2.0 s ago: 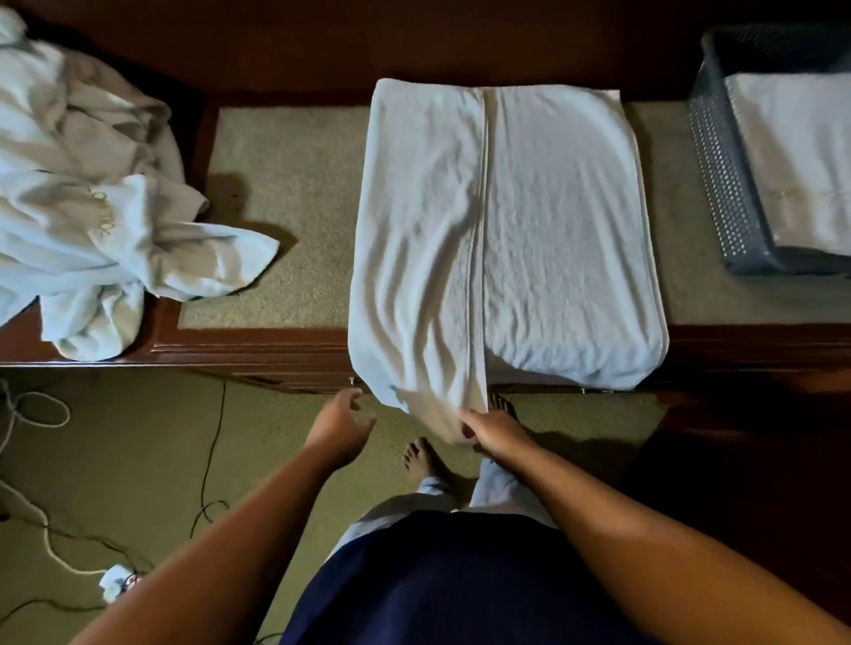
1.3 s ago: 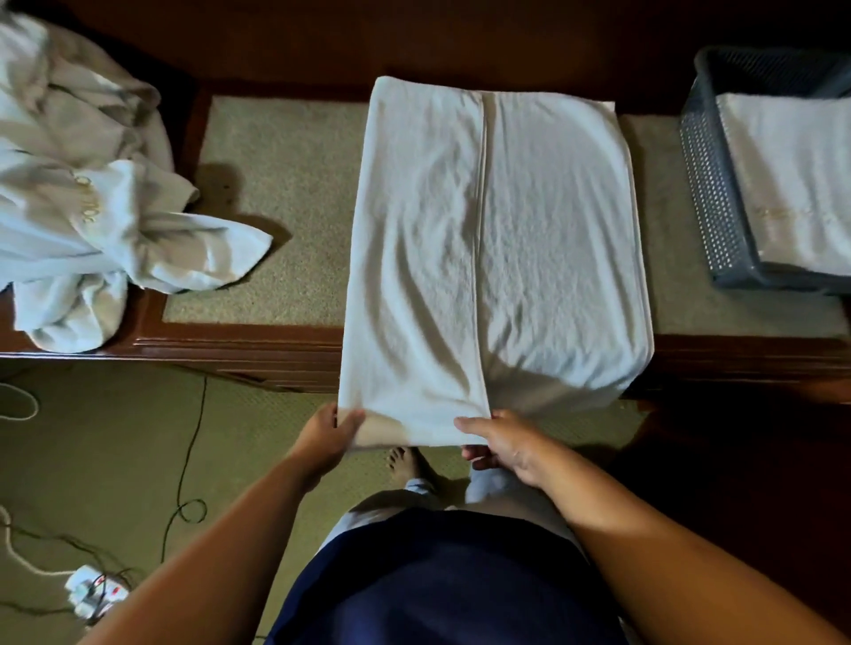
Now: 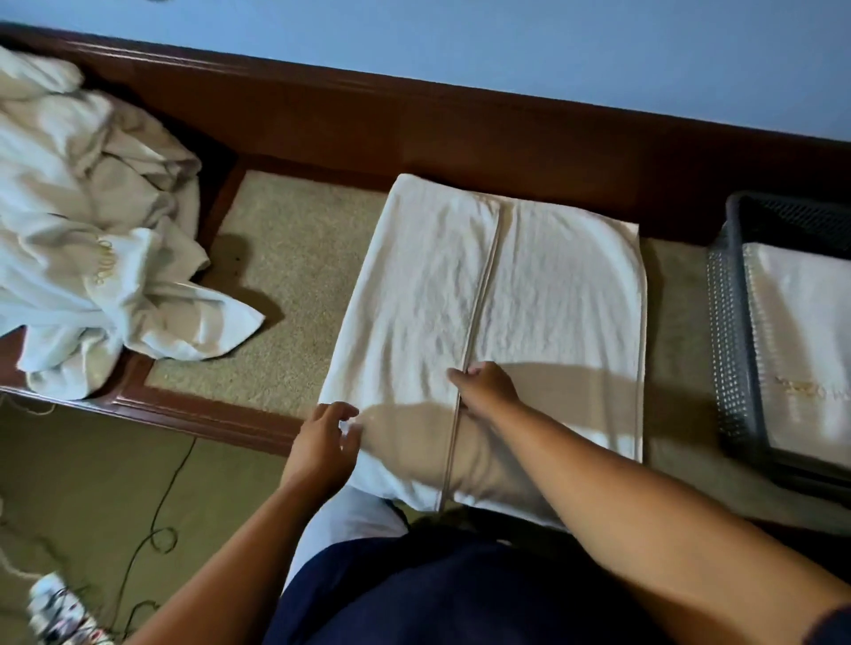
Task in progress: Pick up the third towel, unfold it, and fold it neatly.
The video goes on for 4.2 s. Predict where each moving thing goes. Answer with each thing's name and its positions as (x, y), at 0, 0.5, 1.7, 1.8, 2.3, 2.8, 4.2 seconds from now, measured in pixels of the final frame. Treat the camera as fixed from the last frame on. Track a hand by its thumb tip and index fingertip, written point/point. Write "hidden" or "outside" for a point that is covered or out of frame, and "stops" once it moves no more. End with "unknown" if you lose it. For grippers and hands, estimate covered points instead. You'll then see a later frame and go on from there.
white hotel towel with gold lettering: (492, 348) (488, 328) (493, 346) (489, 356) (486, 356) (469, 365) (422, 342)
left hand: (357, 425)/(357, 416) (382, 347)/(385, 325) (410, 415)/(421, 367) (401, 433)/(416, 384) (381, 537)/(431, 475) (332, 441)/(350, 439) (353, 414)/(364, 410)
right hand: (443, 369)/(463, 386) (482, 265)/(487, 285) (567, 441)/(581, 411) (577, 471)/(610, 446) (592, 494)/(619, 493) (551, 457)/(578, 446) (481, 508)/(474, 526)

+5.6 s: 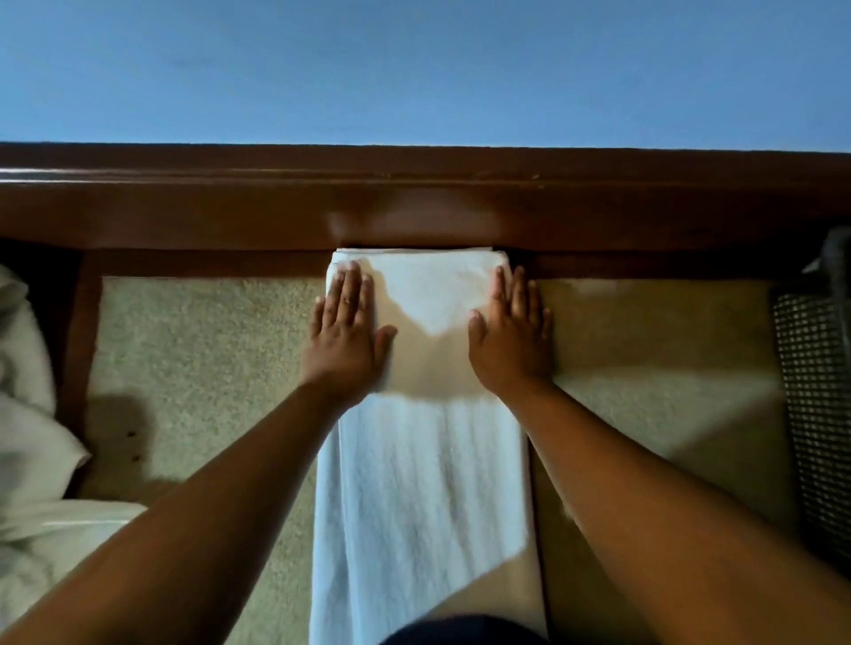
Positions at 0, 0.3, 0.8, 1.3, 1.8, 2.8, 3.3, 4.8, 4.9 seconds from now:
white hotel towel with gold lettering: (425, 439) (422, 486) (427, 529) (430, 615) (427, 478) (427, 416) (424, 398) (401, 480) (401, 480)
left hand: (389, 326)/(360, 278) (377, 537)/(325, 477) outside outside (238, 452)/(291, 453) (366, 363)/(321, 343) (339, 309)/(337, 316) (338, 581)/(319, 581) (323, 567)/(319, 575)
right hand: (476, 319)/(500, 278) (488, 513)/(528, 449) outside/(543, 642) outside (576, 444)/(557, 427) (506, 360)/(517, 320) (511, 280)/(516, 273) (483, 567)/(499, 547) (482, 564)/(493, 556)

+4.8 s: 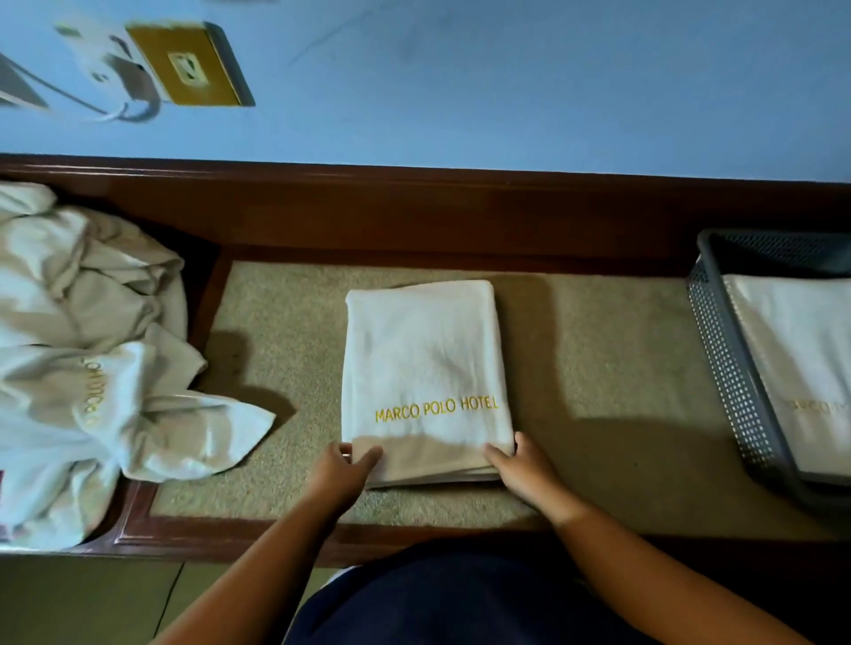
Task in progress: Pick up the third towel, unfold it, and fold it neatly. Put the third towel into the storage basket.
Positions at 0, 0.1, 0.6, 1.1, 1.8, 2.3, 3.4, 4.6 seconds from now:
white hotel towel with gold lettering: (425, 382) (425, 380) (433, 371) outside outside outside outside hidden
left hand: (376, 450)/(361, 456) (365, 443)/(361, 451) (384, 423)/(381, 436) (842, 283)/outside (796, 436)/(793, 459) (791, 290)/(743, 259) (825, 472)/(796, 384) outside
right hand: (484, 448)/(497, 446) (483, 445)/(492, 445) (486, 432)/(487, 444) outside outside outside outside outside

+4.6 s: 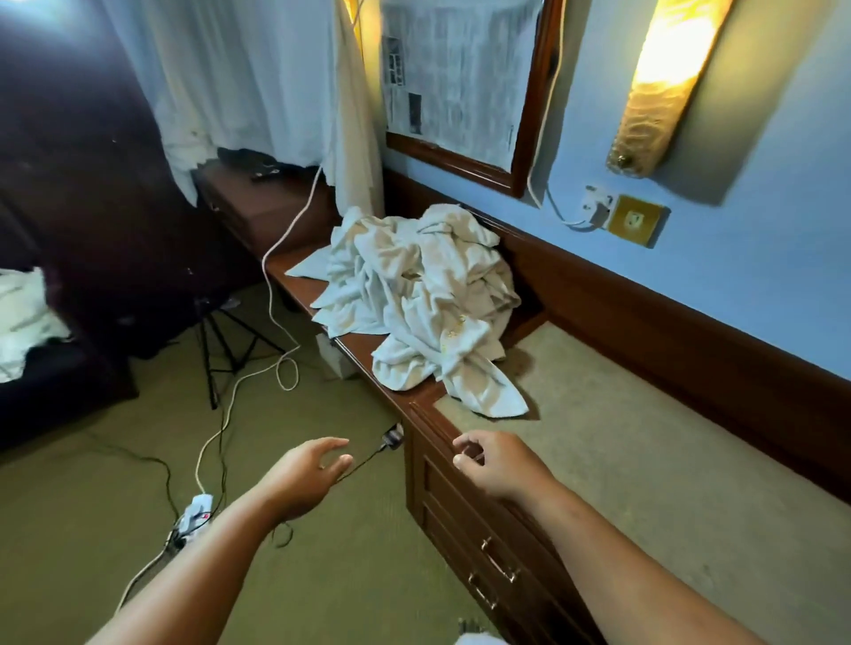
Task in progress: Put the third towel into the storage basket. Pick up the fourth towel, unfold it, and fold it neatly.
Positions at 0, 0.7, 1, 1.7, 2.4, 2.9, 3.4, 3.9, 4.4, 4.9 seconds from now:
white hotel towel with gold lettering: (425, 326) (425, 319) (431, 330) (417, 322) (396, 299) (436, 346) (438, 356) (402, 359) (416, 359) (424, 368)
left hand: (353, 459)/(351, 443) (387, 336)/(389, 332) (390, 326)/(394, 323) (440, 296)/(452, 290) (406, 304)/(419, 307) (430, 297)/(424, 317) (413, 320)/(429, 312) (379, 311)/(391, 305) (402, 368)/(413, 350) (403, 364)/(396, 361)
right hand: (455, 459)/(455, 447) (461, 355)/(462, 359) (457, 344)/(460, 354) (457, 342)/(478, 355) (394, 252)/(411, 257) (551, 318)/(552, 300) (497, 336)/(516, 325) (415, 327)/(408, 330) (429, 326)/(430, 339) (496, 356)/(491, 388)

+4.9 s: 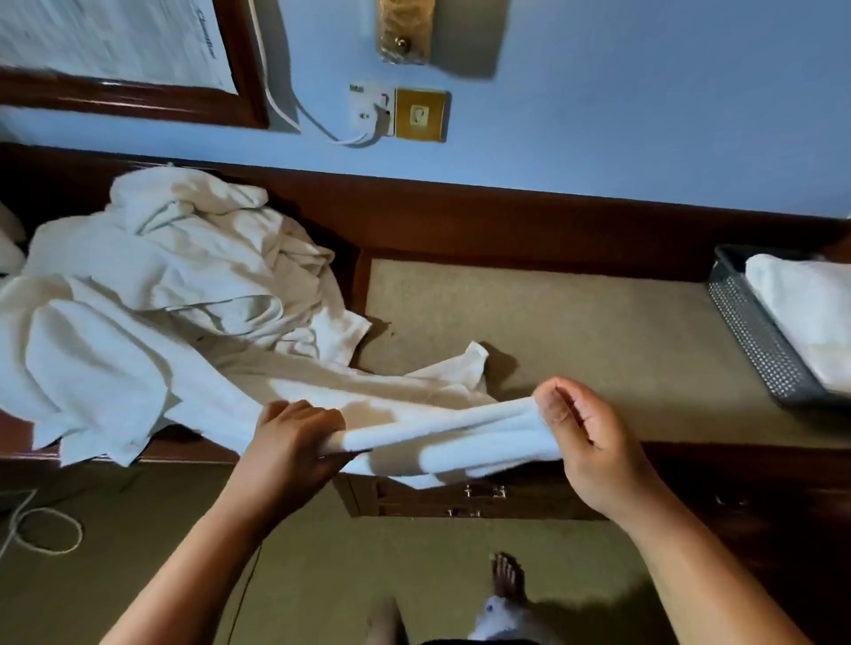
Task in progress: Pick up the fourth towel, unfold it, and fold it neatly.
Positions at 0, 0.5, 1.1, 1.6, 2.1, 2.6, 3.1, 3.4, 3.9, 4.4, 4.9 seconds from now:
white hotel towel with gold lettering: (326, 412) (444, 471) outside outside outside outside outside outside outside outside outside
left hand: (352, 453)/(331, 454) (428, 518)/(433, 519) (676, 511)/(682, 507) outside (767, 633)/outside outside (674, 595)/(711, 614) (775, 513)/(831, 504) outside outside outside
right hand: (544, 391)/(536, 420) (712, 524)/(688, 512) outside outside outside outside outside outside outside outside outside

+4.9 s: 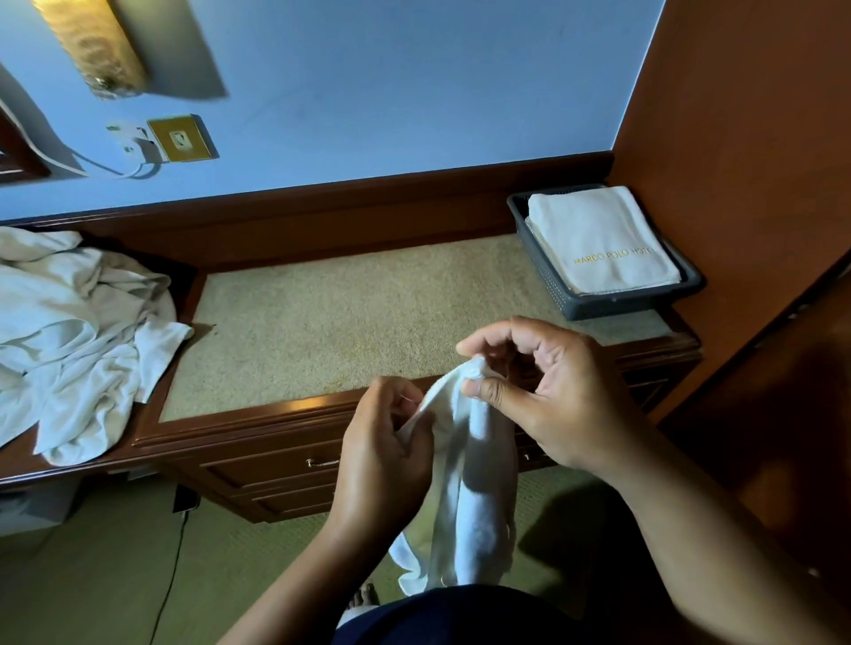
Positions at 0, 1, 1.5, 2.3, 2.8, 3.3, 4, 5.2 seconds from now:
white hotel towel with gold lettering: (463, 485) (408, 454) (412, 461) (477, 482) (463, 486) (453, 482) (415, 441) (413, 487)
left hand: (428, 413)/(422, 406) (145, 464)/(156, 448) (166, 471)/(179, 452) (439, 426)/(445, 430) (460, 398)/(460, 409) (434, 374)/(437, 383) (215, 287)/(228, 303) (402, 388)/(426, 343)
right hand: (464, 384)/(462, 351) (612, 379)/(612, 377) (597, 372)/(597, 370) (448, 401)/(457, 383) (485, 410)/(482, 406) (447, 416)/(460, 416) (581, 467)/(592, 469) (455, 408)/(437, 383)

